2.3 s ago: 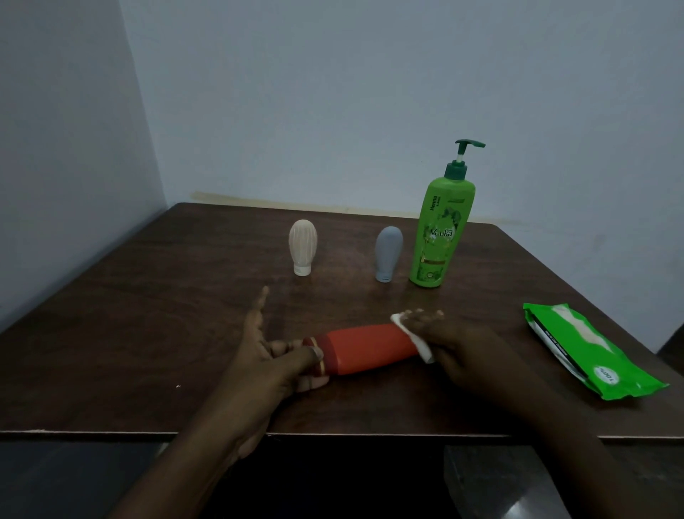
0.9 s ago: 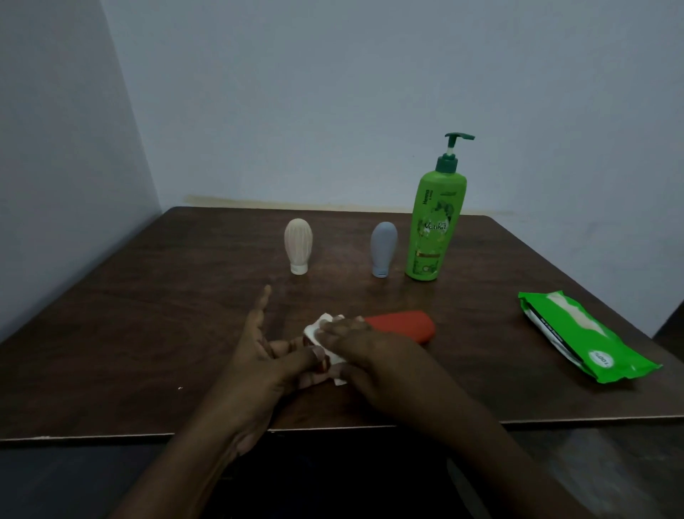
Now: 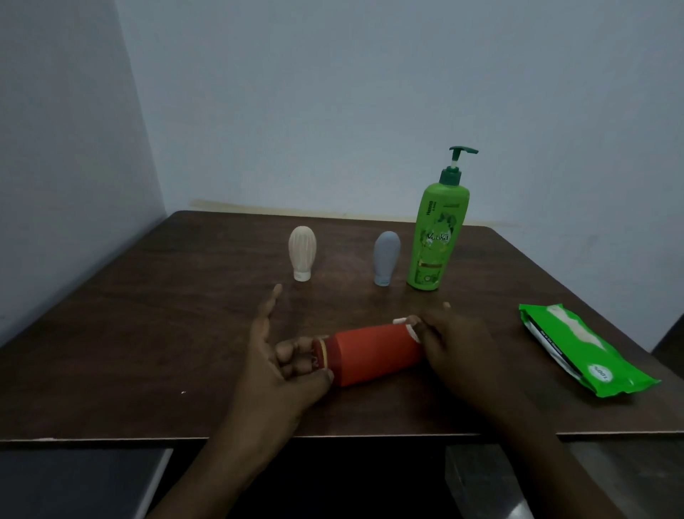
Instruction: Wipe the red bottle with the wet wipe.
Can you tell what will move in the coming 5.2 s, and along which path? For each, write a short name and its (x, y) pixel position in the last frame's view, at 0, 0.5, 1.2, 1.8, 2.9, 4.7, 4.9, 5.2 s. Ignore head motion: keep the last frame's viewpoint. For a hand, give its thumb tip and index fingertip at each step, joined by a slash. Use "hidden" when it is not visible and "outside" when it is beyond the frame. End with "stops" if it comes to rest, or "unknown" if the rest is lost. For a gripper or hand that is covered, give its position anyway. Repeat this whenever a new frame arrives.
red shampoo bottle: (371, 352) (385, 337) (368, 355) (360, 345) (365, 336) (353, 313) (344, 268) (350, 237)
white wet wipe: (409, 329) (428, 269) (362, 284) (374, 283) (463, 248) hidden (424, 389) (445, 348)
left hand: (330, 376)/(281, 283) (404, 295)/(368, 173) (388, 305)/(301, 193) (375, 326)/(349, 246) (407, 325)/(355, 247) (356, 258)/(370, 246) (343, 228)/(345, 217) (352, 218)/(343, 196)
right hand: (411, 323)/(404, 327) (432, 252)/(411, 244) (373, 297)/(356, 259) (386, 286)/(369, 248) (484, 235)/(460, 216) unknown

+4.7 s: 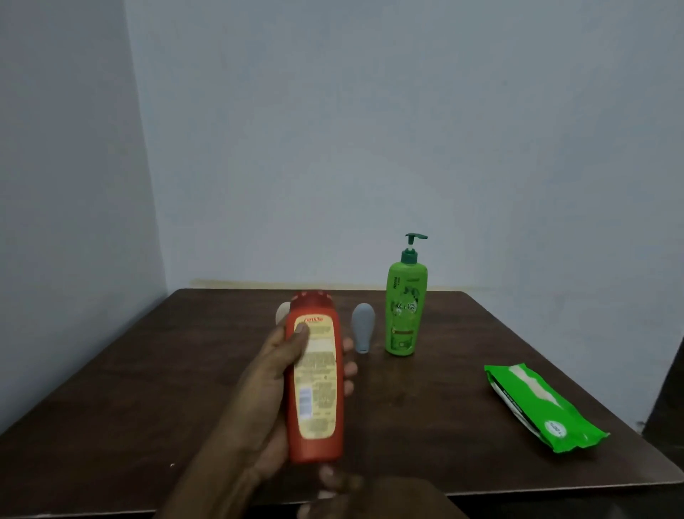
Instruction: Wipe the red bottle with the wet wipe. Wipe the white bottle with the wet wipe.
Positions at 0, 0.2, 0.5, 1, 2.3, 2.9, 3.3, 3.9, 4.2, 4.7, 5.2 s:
red shampoo bottle: (315, 378) (313, 339) (323, 311) (323, 323) (326, 310) stops
small white squeeze bottle: (282, 316) (282, 316) (282, 316) (282, 316) (282, 316) (290, 324) (304, 358) (348, 426) (325, 424) (321, 426) (326, 427)
white wet wipe: hidden (374, 443) (407, 409) (401, 423) (405, 424) (408, 406) (408, 406) (379, 397) (349, 407) (358, 403) (344, 411)
left hand: (317, 332)/(330, 322) (311, 306)/(314, 297) (323, 295)/(317, 276) (319, 350)/(314, 326) (316, 351)/(310, 332) (301, 349)/(261, 324) (308, 391)/(270, 339) (341, 446)/(311, 369) (340, 446)/(307, 369) (338, 444)/(307, 372) (331, 440)/(331, 423)

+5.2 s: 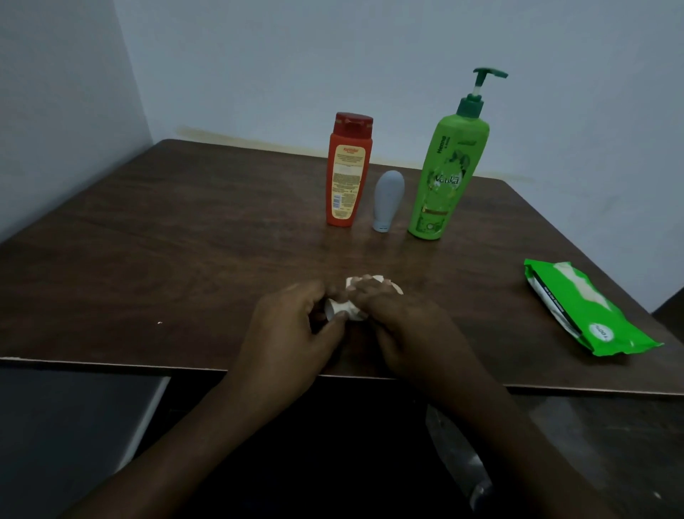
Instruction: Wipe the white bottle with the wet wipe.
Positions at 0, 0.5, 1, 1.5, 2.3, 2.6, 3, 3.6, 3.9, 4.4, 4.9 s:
small white squeeze bottle: (355, 306) (352, 304) (364, 302) (366, 299) (339, 294) (358, 296) (353, 298) (335, 296) (356, 298) (362, 297) (356, 300)
white wet wipe: (361, 289) (359, 291) (394, 294) (425, 269) (345, 295) (386, 288) (378, 288) (345, 297) (390, 294) (408, 296) (377, 292)
left hand: (346, 317)/(348, 300) (343, 321)/(344, 295) (344, 318)/(345, 292) (343, 305)/(349, 282) (340, 307)/(340, 283) (335, 295)/(337, 285) (332, 293)/(335, 279) (333, 298)/(334, 291) (334, 297)/(335, 285) (336, 309)/(340, 282) (342, 310)/(337, 283)
right hand: (378, 326)/(351, 294) (380, 318)/(357, 290) (403, 293)/(389, 275) (426, 276)/(420, 282) (369, 304)/(345, 279) (395, 286)/(382, 279) (387, 287)/(374, 269) (356, 306)/(340, 278) (395, 295)/(383, 284) (412, 291)/(401, 282) (394, 298)/(381, 279)

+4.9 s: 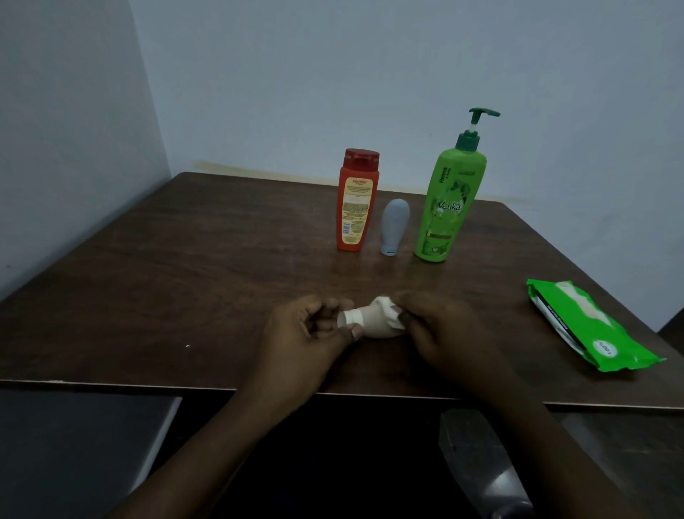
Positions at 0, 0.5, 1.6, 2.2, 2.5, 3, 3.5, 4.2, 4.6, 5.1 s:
small white squeeze bottle: (372, 321) (388, 295) (391, 289) (375, 289) (367, 273) (360, 263) (362, 254) (367, 260) (368, 261) (354, 260)
white wet wipe: (389, 312) (424, 300) (449, 255) (414, 259) (384, 306) (380, 308) (395, 298) (418, 300) (425, 319) (426, 311)
left hand: (358, 331)/(353, 305) (359, 310)/(350, 303) (378, 320)/(384, 295) (366, 302)/(383, 306) (359, 292)/(374, 280) (374, 274)/(376, 271) (379, 269)/(382, 267) (382, 276)/(369, 246) (366, 269)/(365, 249) (350, 263)/(353, 257)
right hand: (406, 318)/(392, 301) (428, 286)/(416, 277) (448, 268)/(445, 242) (422, 278)/(418, 244) (392, 319)/(378, 296) (405, 325)/(393, 293) (416, 305)/(403, 287) (418, 300)/(416, 281) (441, 287)/(417, 290) (440, 287)/(427, 281)

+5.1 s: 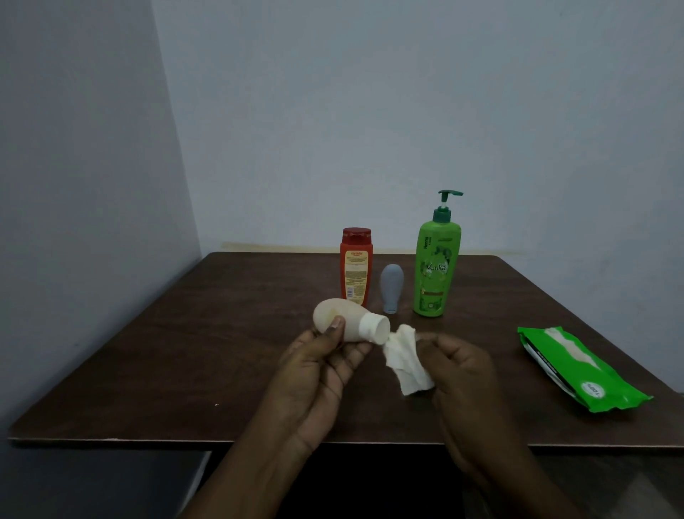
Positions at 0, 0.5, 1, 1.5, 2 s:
small white squeeze bottle: (348, 321) (352, 333) (311, 285) stops
white wet wipe: (406, 360) (375, 334) (398, 343) (403, 364) (399, 366)
left hand: (344, 324)/(349, 318) (353, 336)/(363, 328) (311, 291)/(295, 272) (316, 289)/(309, 269) (316, 296)/(310, 274)
right hand: (417, 339)/(404, 335) (392, 348)/(385, 326) (402, 338)/(395, 330) (406, 354)/(396, 349) (402, 357)/(393, 353)

